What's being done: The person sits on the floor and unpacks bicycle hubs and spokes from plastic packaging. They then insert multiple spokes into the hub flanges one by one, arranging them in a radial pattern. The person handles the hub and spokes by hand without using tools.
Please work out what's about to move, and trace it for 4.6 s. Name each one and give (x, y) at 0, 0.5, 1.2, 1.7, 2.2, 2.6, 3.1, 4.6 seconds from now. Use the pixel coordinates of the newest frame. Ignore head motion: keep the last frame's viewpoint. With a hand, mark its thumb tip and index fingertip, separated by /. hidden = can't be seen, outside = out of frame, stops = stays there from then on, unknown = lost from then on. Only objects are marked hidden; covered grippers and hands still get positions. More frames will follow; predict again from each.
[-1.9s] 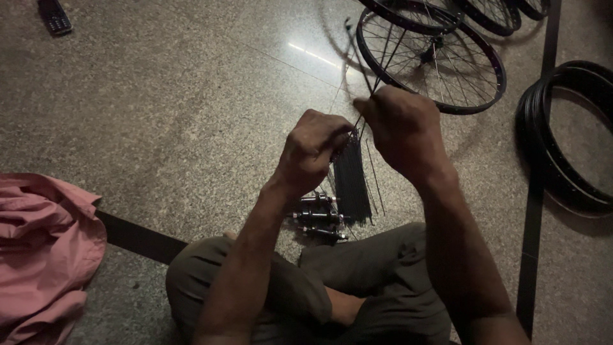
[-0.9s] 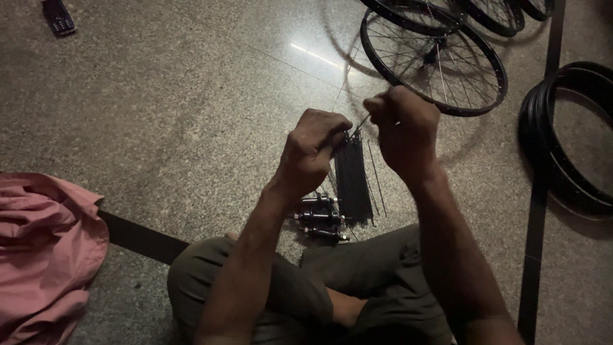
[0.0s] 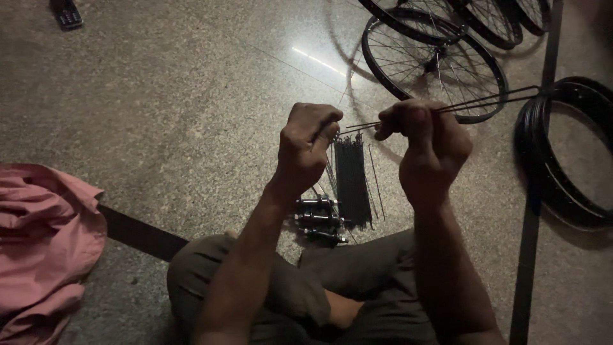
black bicycle hub with spokes: (331, 140) (337, 140) (338, 144) (328, 136) (315, 128) (322, 129) (323, 136) (338, 149)
small bunch of black spokes: (436, 111) (354, 103) (397, 101) hidden hidden hidden hidden hidden
single black spoke: hidden hidden hidden hidden hidden (363, 172) (405, 146) hidden
left hand: (333, 126)/(338, 117) (338, 132)/(344, 120) (340, 134)/(347, 125) (326, 120)/(334, 115) (320, 114)/(323, 109) (325, 121)/(328, 107) (327, 126)/(330, 112) (346, 140)/(347, 132)
right hand: (417, 112)/(398, 110) (358, 116)/(369, 129) (398, 85)/(385, 86) (389, 115)/(385, 114) (350, 175)/(363, 177) (361, 174)/(365, 179) (419, 129)/(410, 128) (485, 136)/(481, 119)

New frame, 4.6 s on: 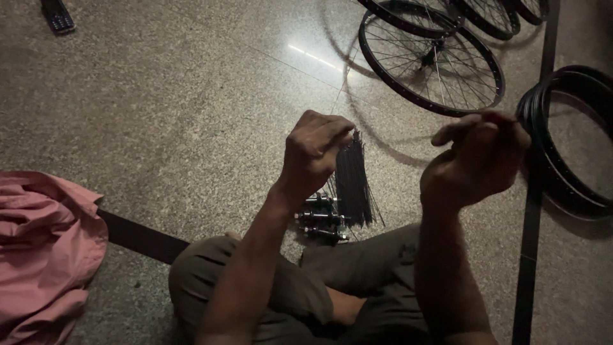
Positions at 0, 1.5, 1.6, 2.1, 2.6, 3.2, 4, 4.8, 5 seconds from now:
black bicycle hub with spokes: (342, 145) (342, 134) (345, 134) (358, 142) (346, 160) (347, 160) (349, 159) (352, 149) (351, 151)
single black spoke: hidden (393, 152) (394, 152) (387, 148) (371, 153) (370, 164) (374, 166) (378, 144) (367, 147)
left hand: (349, 135)/(351, 127) (343, 139)/(341, 130) (348, 139)/(346, 131) (358, 147)/(360, 134) (349, 142)/(353, 130) stops
right hand: (492, 129)/(488, 112) (370, 161)/(365, 159) (371, 160)/(366, 159) (368, 162)/(363, 158) (353, 174)/(348, 166) (350, 177)/(347, 178) (348, 176)/(350, 172) (366, 156)/(359, 158) (357, 159)/(355, 156)

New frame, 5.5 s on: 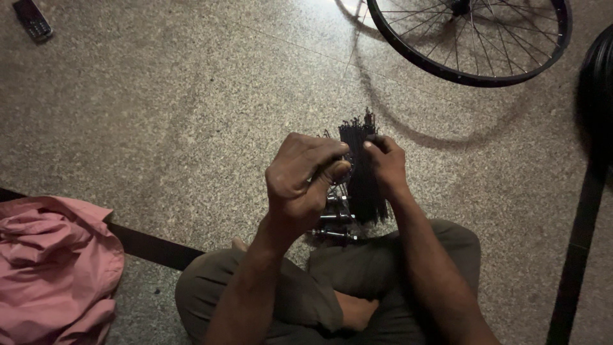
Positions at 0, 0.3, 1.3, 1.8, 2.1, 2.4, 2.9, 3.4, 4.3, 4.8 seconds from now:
black bicycle hub with spokes: (341, 172) (339, 170) (313, 163) (321, 166) (325, 167) (325, 168) (326, 170) (338, 171) (327, 165) (398, 136)
single black spoke: (371, 129) (361, 148) hidden hidden hidden hidden hidden hidden hidden hidden
left hand: (344, 163)/(342, 151) (338, 158)/(339, 149) (304, 147)/(315, 136) (318, 151)/(323, 140) (324, 154)/(328, 142) (327, 153)/(330, 144) (323, 154)/(331, 145) (332, 159)/(344, 150) (309, 154)/(315, 141) (377, 178)/(375, 165)
right hand: (366, 144)/(367, 139) (365, 156)/(367, 151) (349, 154)/(352, 150) (346, 154)/(349, 148) (345, 155)/(348, 147) (345, 154)/(349, 146) (351, 151)/(351, 136) (326, 191)/(339, 141) (356, 184)/(353, 164) (455, 186)/(443, 152)

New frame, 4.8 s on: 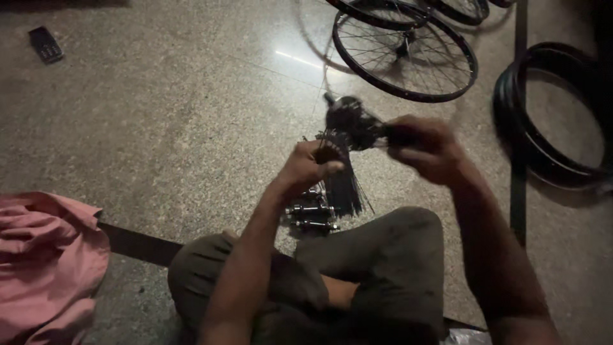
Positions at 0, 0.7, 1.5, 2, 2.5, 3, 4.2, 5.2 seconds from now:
black bicycle hub with spokes: (352, 122) (348, 174) (329, 143) (308, 136) (265, 121) (244, 114) (252, 131) (261, 142)
handful of black spokes: hidden hidden hidden hidden hidden (343, 166) (406, 121) (360, 139)
left hand: (342, 167)/(340, 158) (347, 74)/(325, 68) (340, 158)/(338, 133) (302, 128)/(295, 127) (272, 110)/(266, 115) (261, 98)/(257, 109) (171, 107)/(189, 111) (172, 115)/(206, 124)
right hand: (396, 154)/(385, 131) (350, 160)/(360, 152) (335, 104)/(325, 108) (355, 113)/(358, 101) (338, 149)/(348, 145) (336, 158)/(344, 159) (402, 118)/(399, 118) (398, 154)/(354, 140)

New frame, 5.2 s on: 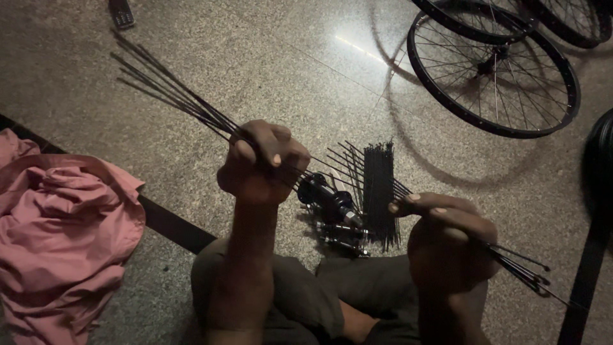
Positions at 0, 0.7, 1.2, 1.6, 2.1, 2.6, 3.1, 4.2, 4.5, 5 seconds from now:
black bicycle hub with spokes: (327, 198) (327, 201) (312, 180) (315, 172) (318, 174) (320, 176) (319, 176) (318, 177) (316, 174) (316, 172)
handful of black spokes: (445, 217) (442, 218) (438, 191) (470, 198) (468, 196) (444, 185) (437, 172) (435, 134) (425, 126) (365, 142)
left hand: (236, 151)/(269, 165) (245, 152)/(276, 166) (234, 88)/(255, 110) (250, 85)/(268, 104) (246, 86)/(270, 107) (250, 85)/(272, 107) (247, 85)/(272, 108) (248, 87)/(270, 108) (245, 86)/(267, 106) (241, 84)/(264, 105)
right hand: (493, 250)/(438, 217) (452, 227)/(437, 211) (414, 191)/(397, 181) (546, 219)/(473, 193) (577, 216)/(467, 195) (438, 191)/(412, 170) (422, 173)/(397, 160) (397, 143)/(381, 139) (388, 131)/(380, 139) (358, 159)/(361, 161)

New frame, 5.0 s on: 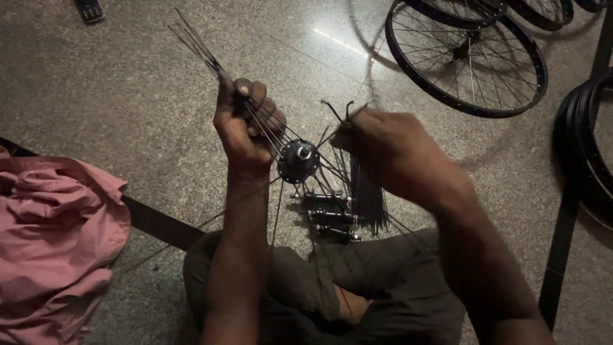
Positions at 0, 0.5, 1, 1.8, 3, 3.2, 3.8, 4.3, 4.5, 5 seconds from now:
black bicycle hub with spokes: (299, 160) (316, 147) (319, 146) (324, 134) stops
handful of black spokes: (345, 127) (495, 155) (404, 149) (442, 183) (431, 172) (425, 170) (419, 168) (419, 168) (421, 166) (399, 162)
left hand: (218, 75)/(242, 95) (211, 87)/(240, 110) (208, 88)/(240, 107) (218, 99)/(244, 118) (224, 103)/(253, 121) (226, 103)/(253, 123) (222, 105)/(250, 123) stops
right hand: (338, 144)/(342, 147) (513, 168)/(476, 144) (384, 145)/(380, 141) (467, 190)/(441, 174) (449, 174)/(422, 168) (443, 171)/(417, 167) (441, 167)/(415, 164) (440, 168)/(412, 164) (444, 164)/(418, 155) (407, 159)/(387, 153)

